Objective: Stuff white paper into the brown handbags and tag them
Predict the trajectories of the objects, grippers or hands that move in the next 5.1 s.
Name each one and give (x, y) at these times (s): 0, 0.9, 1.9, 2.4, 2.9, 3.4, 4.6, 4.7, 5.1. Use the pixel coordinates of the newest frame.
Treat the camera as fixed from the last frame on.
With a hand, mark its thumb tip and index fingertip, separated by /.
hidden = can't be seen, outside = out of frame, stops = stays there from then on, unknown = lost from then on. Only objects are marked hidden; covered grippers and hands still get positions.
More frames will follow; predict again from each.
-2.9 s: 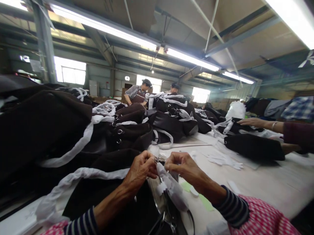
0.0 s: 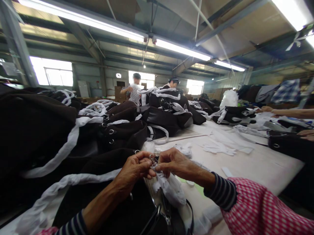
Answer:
right hand: (156, 169)/(162, 171) (152, 163)/(156, 167) (154, 171)/(158, 171) (154, 170)/(159, 171) (155, 170)/(159, 171) (156, 169)/(161, 170) (152, 171)/(156, 173) stops

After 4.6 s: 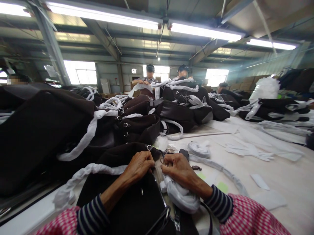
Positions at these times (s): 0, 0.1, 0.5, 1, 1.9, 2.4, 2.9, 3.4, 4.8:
coiled strap wrapped in white paper: (182, 194) (181, 194) (181, 193) (178, 193) (179, 188) stops
left hand: (152, 163)/(153, 167) (152, 163)/(152, 166) (152, 164)/(153, 166) (152, 171)/(157, 168) (155, 164)/(154, 167) (157, 153)/(152, 156) (160, 158)/(156, 161) (161, 159)/(159, 161) (159, 161)/(160, 165)
right hand: (164, 168)/(168, 170) (164, 167)/(168, 170) (163, 167)/(167, 170) (161, 170)/(165, 171) (160, 164)/(161, 166) (173, 168)/(170, 172) (178, 155)/(180, 160) (167, 149)/(170, 152) (160, 157)/(164, 165)

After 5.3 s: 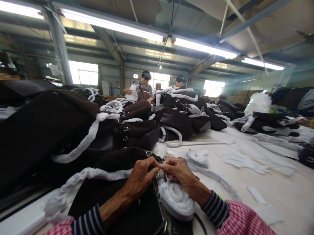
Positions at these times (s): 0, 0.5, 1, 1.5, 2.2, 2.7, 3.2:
left hand: (158, 169)/(159, 172) (158, 167)/(158, 172) (159, 167)/(158, 171) (159, 165)/(159, 169) (159, 166)/(160, 170) (158, 166)/(159, 172) (158, 162)/(157, 169)
right hand: (159, 164)/(165, 170) (159, 168)/(162, 174) (161, 168)/(163, 173) (168, 155)/(168, 159) (162, 163)/(162, 171) (161, 163)/(163, 172) (159, 163)/(161, 170)

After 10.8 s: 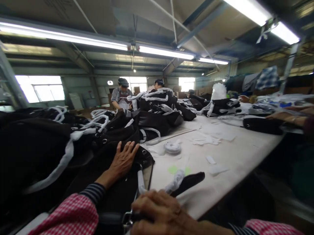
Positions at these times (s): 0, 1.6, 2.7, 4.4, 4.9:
dark brown handbag with white-wrapped handle: (120, 193) (114, 184) (124, 184) (114, 206) (121, 184)
right hand: outside (125, 140)/(127, 142) (167, 158)/(159, 159) (65, 110)/(81, 98) outside/(69, 200)

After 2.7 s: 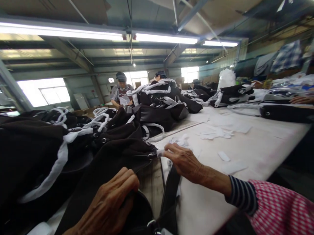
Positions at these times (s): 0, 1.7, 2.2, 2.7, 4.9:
dark brown handbag with white-wrapped handle: (124, 193) (108, 226) (121, 192) (126, 185) (130, 189)
left hand: (131, 191)/(135, 200) (139, 200)/(143, 188) unknown
right hand: (174, 158)/(164, 159) (26, 108)/(56, 92) outside/(57, 216) unknown

